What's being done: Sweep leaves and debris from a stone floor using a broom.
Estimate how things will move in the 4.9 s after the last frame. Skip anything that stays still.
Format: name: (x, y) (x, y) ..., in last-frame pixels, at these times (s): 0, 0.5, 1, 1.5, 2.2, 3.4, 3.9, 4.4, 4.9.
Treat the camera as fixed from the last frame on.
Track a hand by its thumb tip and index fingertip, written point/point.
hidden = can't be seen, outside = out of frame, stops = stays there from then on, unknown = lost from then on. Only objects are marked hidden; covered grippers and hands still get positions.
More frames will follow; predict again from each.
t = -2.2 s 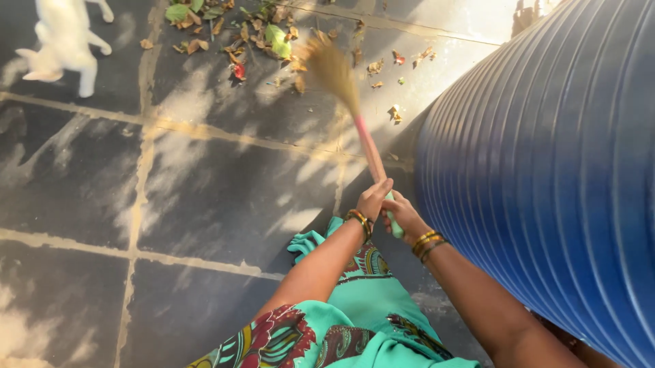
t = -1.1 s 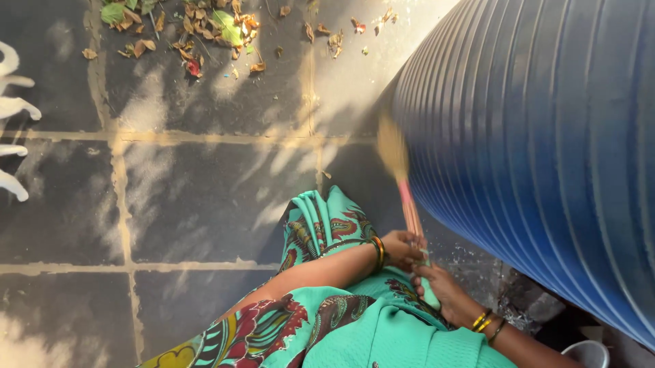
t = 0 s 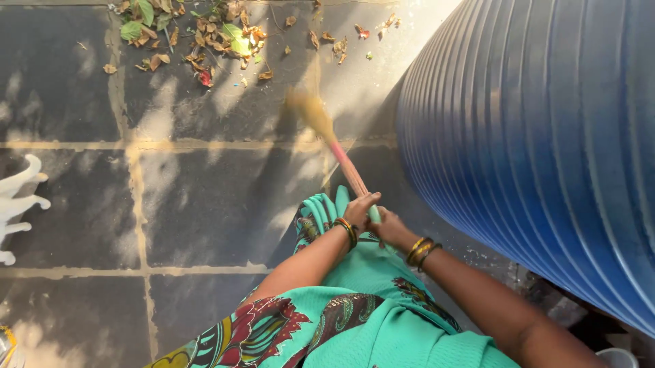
grass broom with pink and green handle: (337, 151) (331, 136) (371, 137) (374, 31) (349, 69) (363, 64) outside (258, 6) (271, 46)
pile of dry and green leaves: (200, 37) (200, 37) (200, 37) (200, 37) (200, 37) (200, 37) (200, 37) outside outside
left hand: (374, 193)/(379, 196) (371, 163)/(375, 165) (383, 186)/(386, 182) (384, 130)/(389, 115) (369, 144)/(372, 133) (360, 118)/(369, 109) (354, 96)/(356, 80) (310, 55)/(289, 56) (362, 43)/(363, 62)
right hand: (366, 222)/(370, 219) (362, 197)/(371, 200) (362, 178)/(360, 183) (363, 128)/(361, 125) (341, 134)/(345, 135) (342, 113)/(342, 114) (329, 85)/(330, 88) (290, 57)/(290, 65) (340, 38)/(336, 45)

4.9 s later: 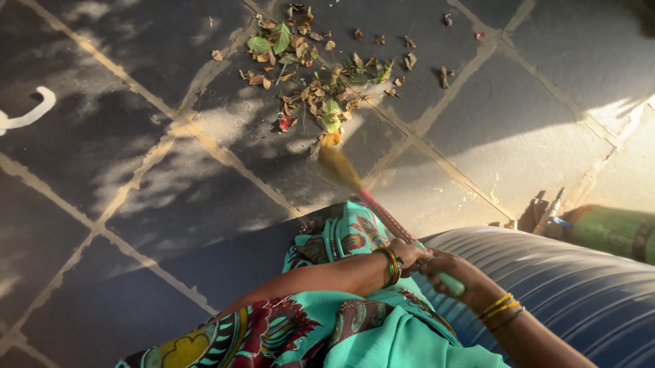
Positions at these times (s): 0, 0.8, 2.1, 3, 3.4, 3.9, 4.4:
grass broom with pink and green handle: (366, 197) (365, 174) (342, 67) (307, 71) (294, 218) (260, 78) (242, 161)
pile of dry and green leaves: (312, 77) (348, 45) (353, 26) (351, 20) (336, 35) stops
left hand: (431, 251)/(420, 256) (438, 222)/(428, 224) (394, 161)/(378, 150) (360, 152)/(345, 145) (339, 214)/(340, 217) (323, 144)/(314, 131) (290, 157)/(293, 153)
right hand: (425, 265)/(417, 255) (441, 231)/(432, 227) (395, 165)/(396, 144) (360, 161)/(362, 133) (345, 214)/(332, 207) (323, 155)/(315, 138) (287, 165)/(284, 152)

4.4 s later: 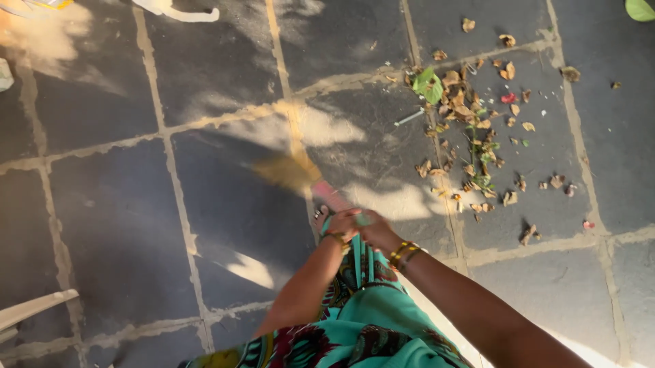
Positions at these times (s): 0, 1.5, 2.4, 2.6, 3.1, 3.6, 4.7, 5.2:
grass broom with pink and green handle: (321, 189) (214, 143) (192, 116) (190, 139) (309, 11) (207, 63) outside outside
left hand: (359, 211)/(364, 210) (271, 178)/(266, 170) (253, 156)/(240, 153) (238, 143)/(232, 151) (328, 59)/(325, 58) (254, 82)/(254, 86) outside outside
right hand: (358, 230)/(362, 213) (273, 191)/(271, 181) (246, 158)/(245, 149) (243, 137)/(242, 124) (307, 60)/(312, 61) (254, 59)/(250, 51) outside outside

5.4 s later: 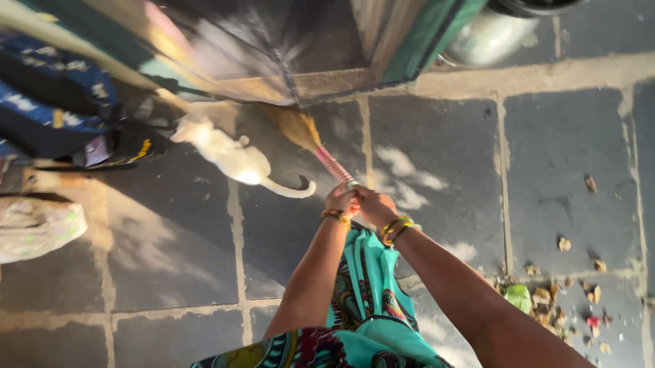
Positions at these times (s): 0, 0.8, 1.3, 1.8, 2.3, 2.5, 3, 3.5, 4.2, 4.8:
grass broom with pink and green handle: (321, 153) (420, 215) (517, 333) (536, 364) outside outside outside outside outside outside
pile of dry and green leaves: (548, 307) (548, 307) (548, 307) (548, 307) (548, 307) outside outside outside outside outside
left hand: (355, 192)/(349, 178) (421, 285)/(421, 268) outside outside outside outside outside outside outside outside
right hand: (357, 195)/(352, 187) (424, 296)/(428, 281) outside outside outside outside outside outside outside outside

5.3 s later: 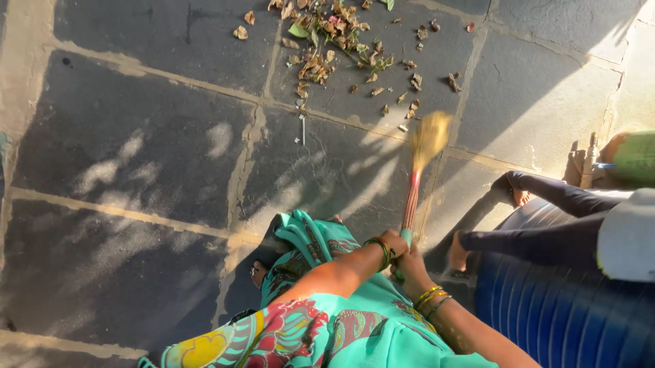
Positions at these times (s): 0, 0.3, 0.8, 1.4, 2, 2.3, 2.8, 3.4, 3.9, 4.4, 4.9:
grass broom with pink and green handle: (416, 180) (390, 147) (452, 190) (493, 78) (445, 82) (520, 105) (469, 50) (572, 156) (578, 86) (601, 129) (539, 33)
left hand: (407, 248)/(408, 245) (406, 219)/(404, 217) (443, 260)/(440, 260) (471, 190)/(467, 185) (463, 177)/(462, 178) (504, 194)/(508, 196) (485, 142)/(480, 142) (553, 190)/(544, 185) (570, 189)/(554, 179) (600, 156)/(585, 156) (574, 119)/(555, 112)
right hand: (396, 246)/(397, 241) (403, 217)/(397, 216) (446, 262)/(446, 245) (486, 180)/(487, 167) (485, 166)/(482, 157) (508, 190)/(510, 176) (520, 122)/(514, 111) (565, 194)/(558, 195) (613, 171)/(614, 160) (593, 166)/(590, 174) (568, 125)/(559, 123)

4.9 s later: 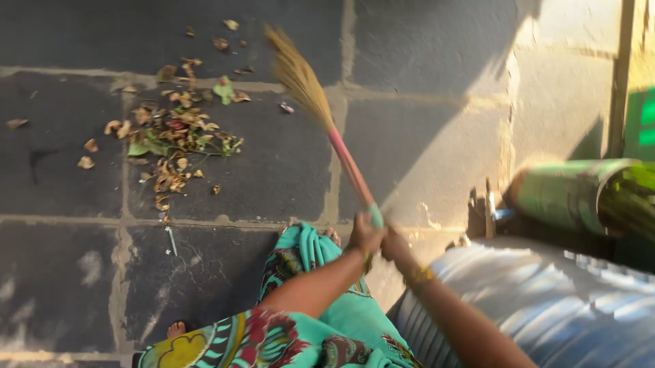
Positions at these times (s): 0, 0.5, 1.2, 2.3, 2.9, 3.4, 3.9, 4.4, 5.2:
grass broom with pink and green handle: (336, 140) (265, 122) (182, 93) (199, 154) (52, 49) (241, 120) (124, 68) (210, 145) (191, 164)
pile of dry and green leaves: (179, 135) (179, 135) (132, 135) (75, 136) (8, 136) (15, 129) outside (7, 122) (7, 122)
left hand: (385, 229)/(371, 218) (325, 182)/(312, 178) (258, 127)/(254, 133) (297, 156)/(301, 157) (227, 85)/(222, 86) (311, 31)/(324, 49) (262, 67)/(273, 71) (251, 90)/(261, 85) (226, 103)/(235, 103)
right hand: (379, 237)/(377, 230) (322, 193)/(316, 194) (261, 146)/(262, 151) (250, 166)/(258, 172) (184, 98)/(171, 80) (334, 64)/(351, 63) (225, 61)/(233, 65) (249, 91)/(258, 91) (234, 115)/(237, 117)

